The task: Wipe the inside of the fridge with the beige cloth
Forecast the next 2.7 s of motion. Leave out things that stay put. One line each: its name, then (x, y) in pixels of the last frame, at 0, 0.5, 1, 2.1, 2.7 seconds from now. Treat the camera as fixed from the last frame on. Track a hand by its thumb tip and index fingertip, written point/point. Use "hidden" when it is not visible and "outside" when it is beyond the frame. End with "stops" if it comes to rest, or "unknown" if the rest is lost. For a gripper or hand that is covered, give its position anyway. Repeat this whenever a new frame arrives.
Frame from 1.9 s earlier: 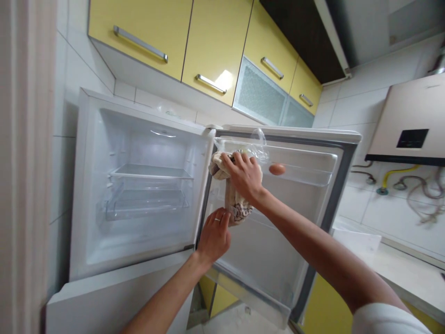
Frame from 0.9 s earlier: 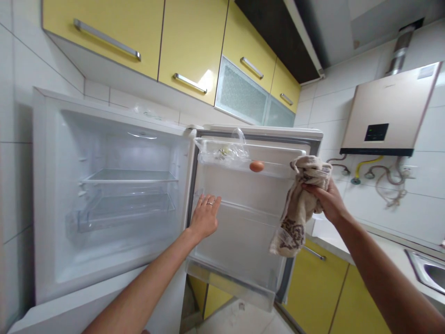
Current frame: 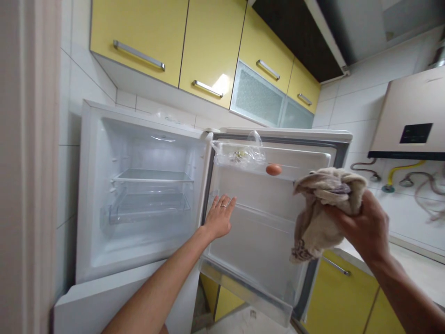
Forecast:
beige patterned cloth: (325, 206) (269, 190) (215, 199) (151, 261) (152, 278)
left hand: (227, 222)/(234, 199) (230, 224)/(236, 201) (222, 238)/(227, 212) (65, 274)/(69, 257) (100, 226)/(83, 218)
right hand: (327, 203)/(344, 202) (255, 178)/(255, 160) (210, 187)/(202, 172) (152, 247)/(151, 235) (159, 267)/(161, 254)

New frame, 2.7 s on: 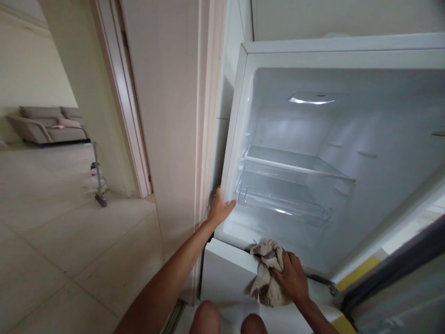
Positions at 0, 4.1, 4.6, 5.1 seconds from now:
beige patterned cloth: (268, 272) hidden hidden (238, 222)
left hand: (233, 200)/(222, 186) (224, 205)/(216, 207) (226, 203)/(217, 203) (227, 202)/(218, 202)

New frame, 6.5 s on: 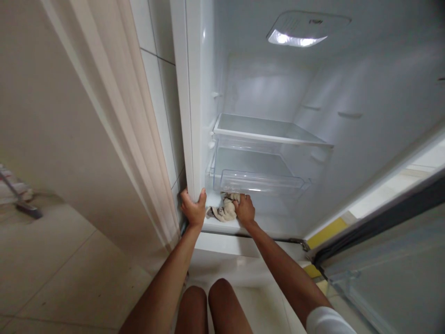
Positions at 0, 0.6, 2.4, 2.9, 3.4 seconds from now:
beige patterned cloth: (225, 209) (225, 209) hidden hidden (232, 221)
left hand: (202, 190)/(189, 189) (201, 191)/(190, 190) (197, 194)/(181, 197) stops

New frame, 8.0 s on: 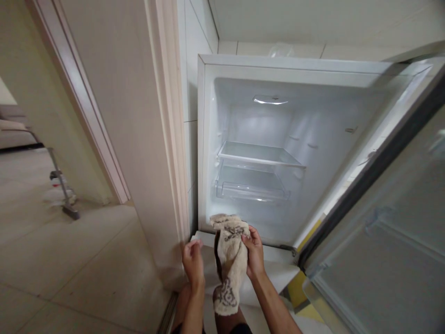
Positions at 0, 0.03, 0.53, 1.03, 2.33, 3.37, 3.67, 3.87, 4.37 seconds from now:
beige patterned cloth: (230, 255) (232, 256) (240, 251) (246, 223) (232, 174) (248, 169) (264, 175) (267, 178) (265, 182)
right hand: (242, 236)/(246, 228) (243, 236)/(247, 228) (256, 253)/(258, 238) (266, 237)/(266, 220) (258, 243)/(255, 243) stops

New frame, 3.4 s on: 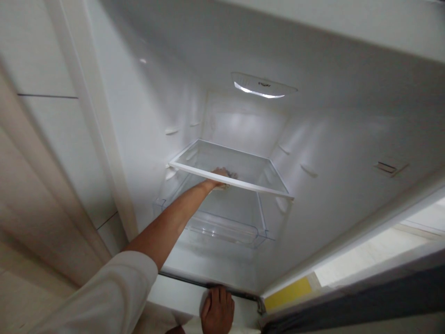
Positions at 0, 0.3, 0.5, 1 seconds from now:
beige patterned cloth: (222, 180) (241, 191) (244, 198) (237, 210)
left hand: (229, 180)/(225, 174) (250, 194)/(248, 189) (251, 199)/(250, 195) (235, 209)/(239, 204)

